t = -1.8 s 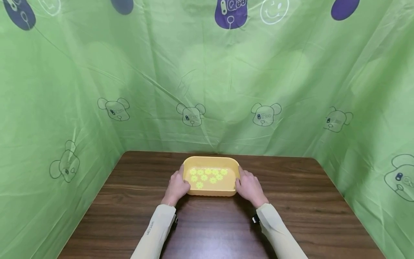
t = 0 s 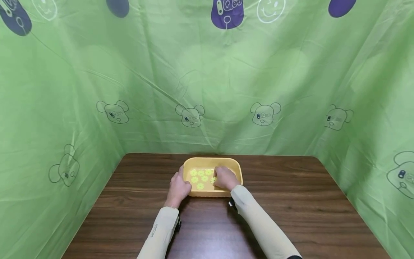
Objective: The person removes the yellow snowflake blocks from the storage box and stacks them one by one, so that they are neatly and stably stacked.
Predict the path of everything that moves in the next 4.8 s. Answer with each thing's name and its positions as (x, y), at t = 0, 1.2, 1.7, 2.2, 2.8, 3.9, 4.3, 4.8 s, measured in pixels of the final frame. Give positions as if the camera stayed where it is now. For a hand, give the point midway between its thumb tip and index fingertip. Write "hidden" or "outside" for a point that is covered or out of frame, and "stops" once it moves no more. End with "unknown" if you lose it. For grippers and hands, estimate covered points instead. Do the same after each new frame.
yellow snowflake block: (213, 180) (264, 172) (266, 181) stops
right hand: (214, 183) (266, 172) (269, 181) (265, 182) (264, 184) (228, 165) (219, 176) (222, 179)

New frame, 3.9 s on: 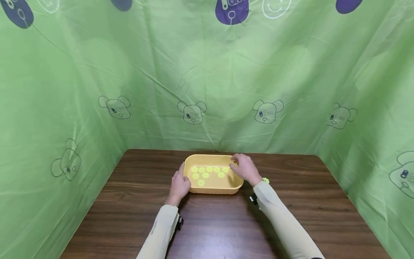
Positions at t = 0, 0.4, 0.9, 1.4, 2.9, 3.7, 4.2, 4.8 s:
yellow snowflake block: (221, 175) (221, 175) (221, 175) (220, 174) (264, 175) (265, 180) stops
right hand: (230, 163) (220, 173) (223, 176) (223, 176) (265, 173) (266, 180) stops

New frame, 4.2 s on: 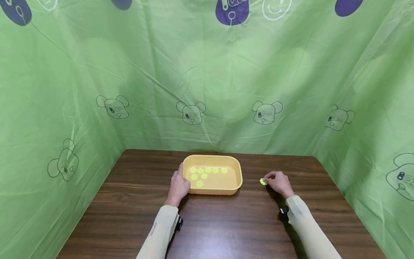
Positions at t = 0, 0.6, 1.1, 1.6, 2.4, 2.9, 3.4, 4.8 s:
yellow snowflake block: (199, 183) (199, 183) (199, 183) (199, 183) (199, 184) (199, 184) (204, 179) (264, 180)
right hand: (265, 181) (265, 181) (248, 163) (201, 179) (198, 187) (199, 186) (203, 179) (264, 179)

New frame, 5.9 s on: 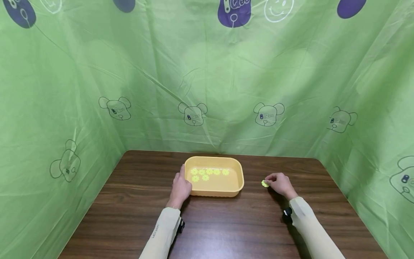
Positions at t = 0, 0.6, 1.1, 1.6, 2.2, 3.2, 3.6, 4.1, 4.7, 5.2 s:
yellow snowflake block: (206, 178) (206, 178) (206, 178) (206, 178) (206, 178) (203, 179) (203, 178) (205, 178) (235, 161) (264, 176)
right hand: (266, 183) (266, 183) (259, 168) (223, 167) (204, 180) (205, 181) (202, 182) (205, 180) (235, 160) (264, 174)

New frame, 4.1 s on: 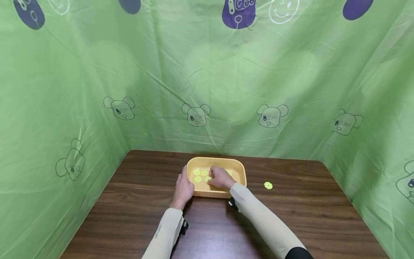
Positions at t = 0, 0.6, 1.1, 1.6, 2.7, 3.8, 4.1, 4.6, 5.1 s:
yellow snowflake block: (208, 179) (238, 163) (267, 177) (268, 184) stops
right hand: (208, 181) (238, 161) (267, 176) (269, 182) (269, 185) (261, 173) (245, 164) (221, 169) (221, 174)

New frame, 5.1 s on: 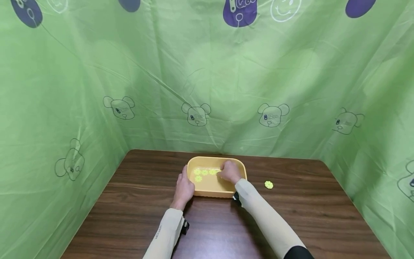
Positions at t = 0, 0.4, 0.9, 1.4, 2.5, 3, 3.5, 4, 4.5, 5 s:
yellow snowflake block: (219, 172) (219, 172) (219, 173) (221, 173) (260, 170) (268, 181) (269, 183) stops
right hand: (222, 174) (220, 176) (219, 177) (220, 177) (261, 168) (269, 180) (269, 182) stops

